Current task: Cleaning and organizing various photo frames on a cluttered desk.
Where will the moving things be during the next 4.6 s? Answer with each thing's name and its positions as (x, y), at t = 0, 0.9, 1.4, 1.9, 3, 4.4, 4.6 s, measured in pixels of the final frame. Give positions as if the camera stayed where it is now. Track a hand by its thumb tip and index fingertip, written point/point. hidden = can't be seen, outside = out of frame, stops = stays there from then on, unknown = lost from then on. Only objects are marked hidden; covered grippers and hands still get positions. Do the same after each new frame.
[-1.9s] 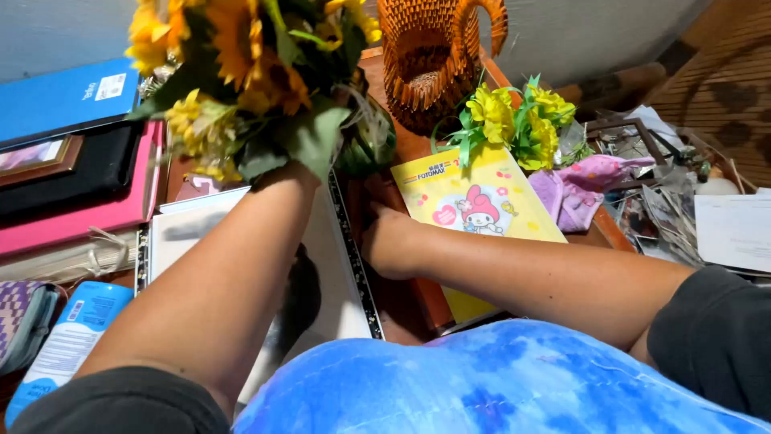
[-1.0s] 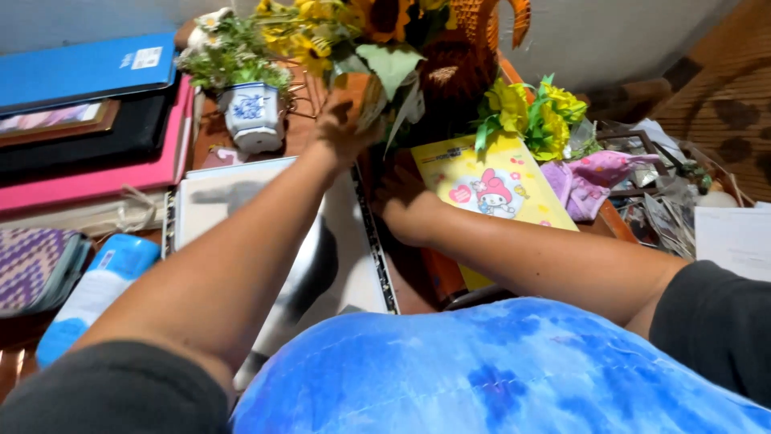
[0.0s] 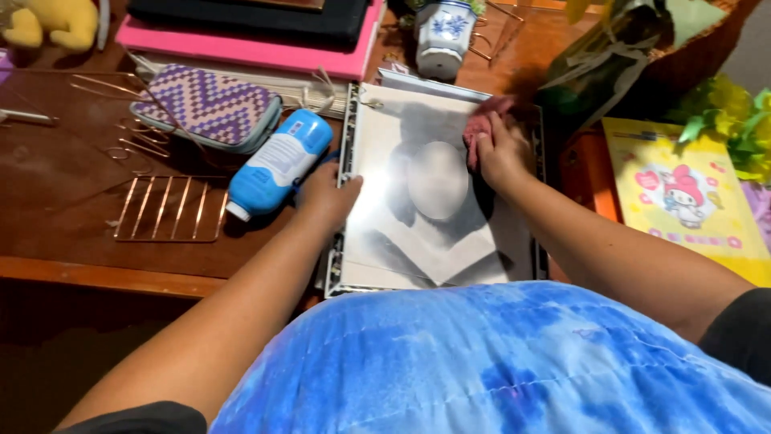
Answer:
maroon cleaning cloth: (484, 127) (441, 127) (456, 112) (438, 102) (452, 137) (444, 143) (461, 137)
large framed graduation portrait: (436, 193) (436, 188) (442, 190) (446, 187) (442, 184) (445, 184) (450, 184)
left hand: (361, 179)/(346, 170) (364, 188)/(360, 177) (371, 197)/(360, 177) (374, 200)/(364, 181) (377, 197)/(369, 182) stops
right hand: (473, 139)/(481, 116) (423, 157)/(426, 140) (433, 146)/(440, 115) (418, 131)/(426, 104) (434, 177)/(425, 148) (463, 184)/(460, 154) (448, 184)/(449, 154)

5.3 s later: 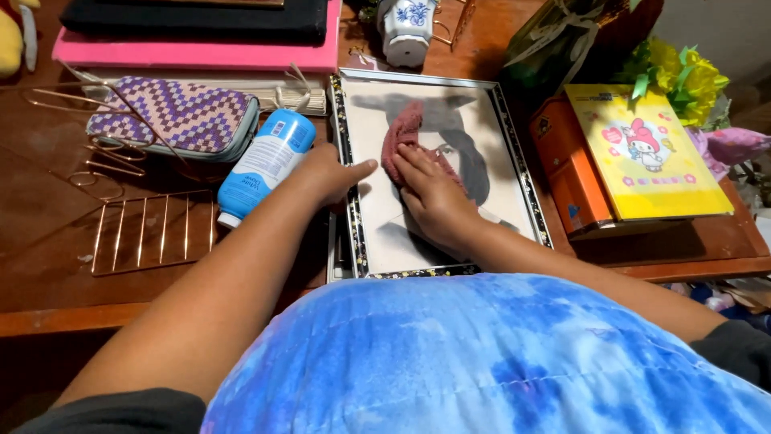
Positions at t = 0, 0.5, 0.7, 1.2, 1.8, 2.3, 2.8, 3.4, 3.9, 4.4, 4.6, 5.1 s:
maroon cleaning cloth: (405, 139) (383, 131) (408, 123) (480, 127) (416, 140) (434, 118) (412, 124) (445, 134) (508, 123) (486, 117) (492, 115) (510, 67)
large framed graduation portrait: (434, 175) (448, 172) (445, 178) (455, 182) (470, 179) (435, 157) stops
brown and gold photo frame: outside outside outside outside outside (214, 11) outside (298, 28) (394, 135) (413, 158) (416, 152) (436, 96)
left hand: (370, 166)/(355, 171) (373, 175)/(346, 171) (374, 169)/(347, 168) (322, 47)/(309, 15) (281, 51)/(278, 11) (306, 48)/(282, 14) (281, 18)/outside (360, 84)/(370, 69) (431, 216)/(444, 204) (358, 138)/(331, 100) (354, 147)/(338, 150) (361, 128)/(367, 128)
right hand: (409, 189)/(403, 152) (387, 183)/(376, 149) (411, 169)/(408, 135) (497, 157)/(483, 134) (438, 184)/(420, 149) (434, 176)/(424, 138) (432, 157)/(419, 135) (459, 161)/(451, 134) (528, 128)/(522, 119) (517, 74)/(516, 47) (517, 76)/(514, 54) (558, 42)/(560, 10)

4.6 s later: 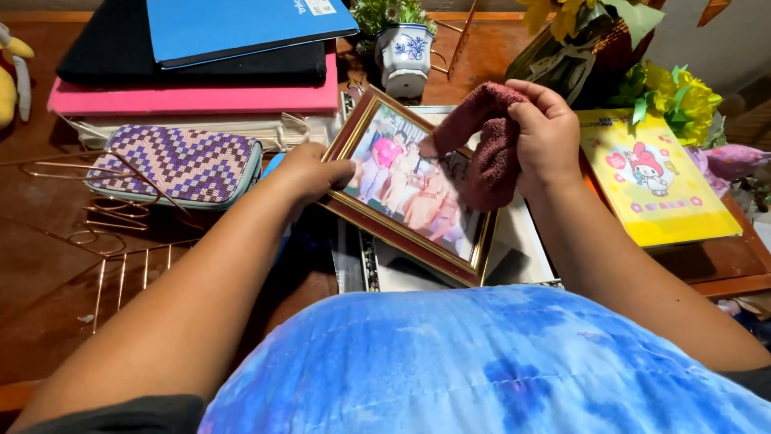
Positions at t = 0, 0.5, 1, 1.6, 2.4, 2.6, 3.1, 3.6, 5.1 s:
maroon cleaning cloth: (489, 142) (505, 97) (488, 135) (436, 154) (400, 161) (410, 160) (422, 165) (388, 170) (507, 170)
brown and gold photo frame: (416, 181) (434, 131) (446, 189) (439, 194) stops
left hand: (353, 176)/(338, 178) (361, 160)/(366, 159) (380, 196)/(353, 163) (395, 212)/(386, 171) (394, 214)/(386, 172) (391, 214)/(386, 172) (391, 216)/(387, 174) (389, 216)/(382, 187) (388, 216)/(383, 176)
right hand: (513, 104)/(509, 83) (551, 73)/(552, 43) (510, 94)/(504, 74) (436, 137)/(435, 120) (397, 137)/(390, 123) (402, 138)/(395, 125) (403, 132)/(401, 125) (377, 139)/(363, 124) (499, 143)/(487, 137)

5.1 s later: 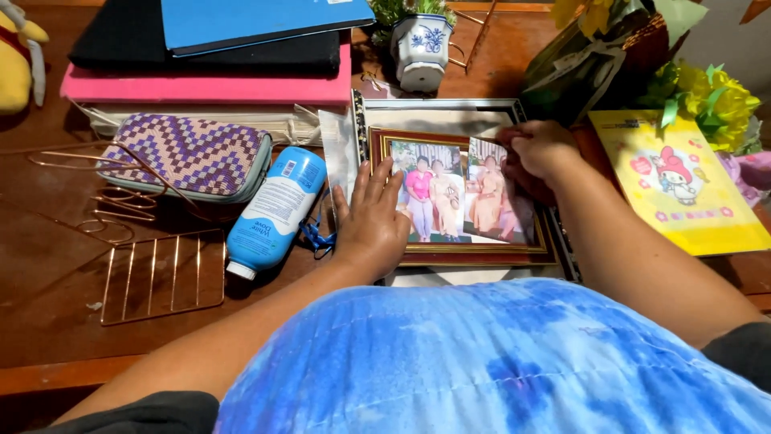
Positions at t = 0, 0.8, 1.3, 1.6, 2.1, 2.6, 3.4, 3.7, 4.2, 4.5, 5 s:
maroon cleaning cloth: (520, 171) (509, 176) (503, 185) (518, 183) (505, 186) (514, 198) (534, 244) (529, 248) (527, 232) (527, 244) (537, 261)
brown and gold photo frame: (458, 195) (456, 204) (452, 203) (450, 203) (447, 202) (447, 200) (439, 200) (442, 198) (441, 197) (443, 199) (446, 203)
left hand: (399, 216)/(396, 175) (461, 251)/(461, 207) (456, 250)/(456, 207) (455, 249)/(454, 206) (455, 248)/(453, 203) (453, 242)/(452, 199) (453, 242)/(451, 199) (452, 239)/(451, 199) (453, 238)/(452, 198) (449, 241)/(449, 200) (449, 243)/(451, 204)
right hand: (514, 143)/(501, 138) (494, 140)/(497, 138) (497, 146)/(499, 137) (519, 143)/(508, 137) (511, 145)/(511, 141) (513, 154)/(514, 145) (530, 202)/(529, 196) (535, 216)/(536, 208) (522, 184)/(522, 176) (526, 196)/(527, 189) (531, 223)/(532, 218)

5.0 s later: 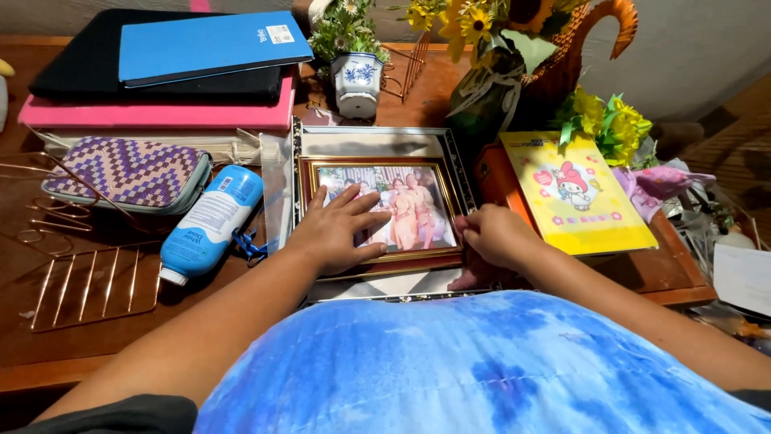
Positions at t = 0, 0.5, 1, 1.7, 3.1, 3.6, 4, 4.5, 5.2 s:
maroon cleaning cloth: (472, 268) (449, 280) (454, 270) (368, 281) (308, 272) (321, 284) (317, 281) (311, 291) (390, 200)
left hand: (383, 251)/(387, 215) (376, 239)/(387, 217) (308, 215)/(304, 185) (298, 226)/(304, 201) (298, 229)/(303, 202) (296, 231)/(304, 206) (295, 232)/(305, 205) (297, 231)/(303, 206) (303, 235)/(305, 205)
right hand: (464, 232)/(467, 227) (450, 281)/(451, 276) (453, 270)/(454, 263) (376, 285)/(356, 278) (303, 275)/(300, 266) (314, 276)/(295, 271) (316, 280)/(292, 275) (323, 306)/(308, 297) (380, 174)/(360, 172)

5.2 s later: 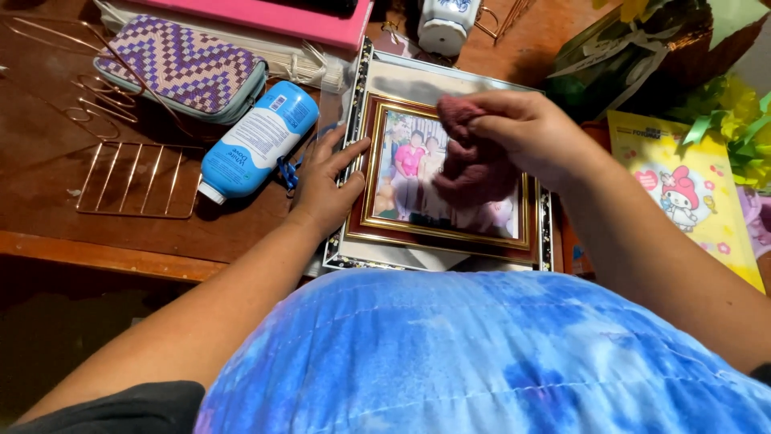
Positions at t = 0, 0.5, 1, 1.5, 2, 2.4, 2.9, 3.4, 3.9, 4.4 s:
maroon cleaning cloth: (472, 157) (398, 174) (403, 148) (514, 173) (517, 205) (514, 242) (515, 245) (484, 155) (466, 151) (545, 152)
left hand: (359, 174)/(367, 143) (357, 177)/(343, 120) (353, 176)/(369, 145) (351, 176)/(368, 145) (351, 175)/(370, 145) (350, 174)/(367, 145) (358, 169)/(375, 141) (409, 190)/(397, 135) (410, 191)/(398, 134) (418, 187)/(425, 144)
right hand: (469, 124)/(444, 116) (373, 138)/(364, 124) (391, 103)/(388, 93) (518, 136)/(518, 127) (528, 174)/(531, 165) (531, 233)/(530, 226) (531, 230)/(531, 212) (471, 189)/(473, 160) (462, 179)/(467, 152) (553, 135)/(540, 114)

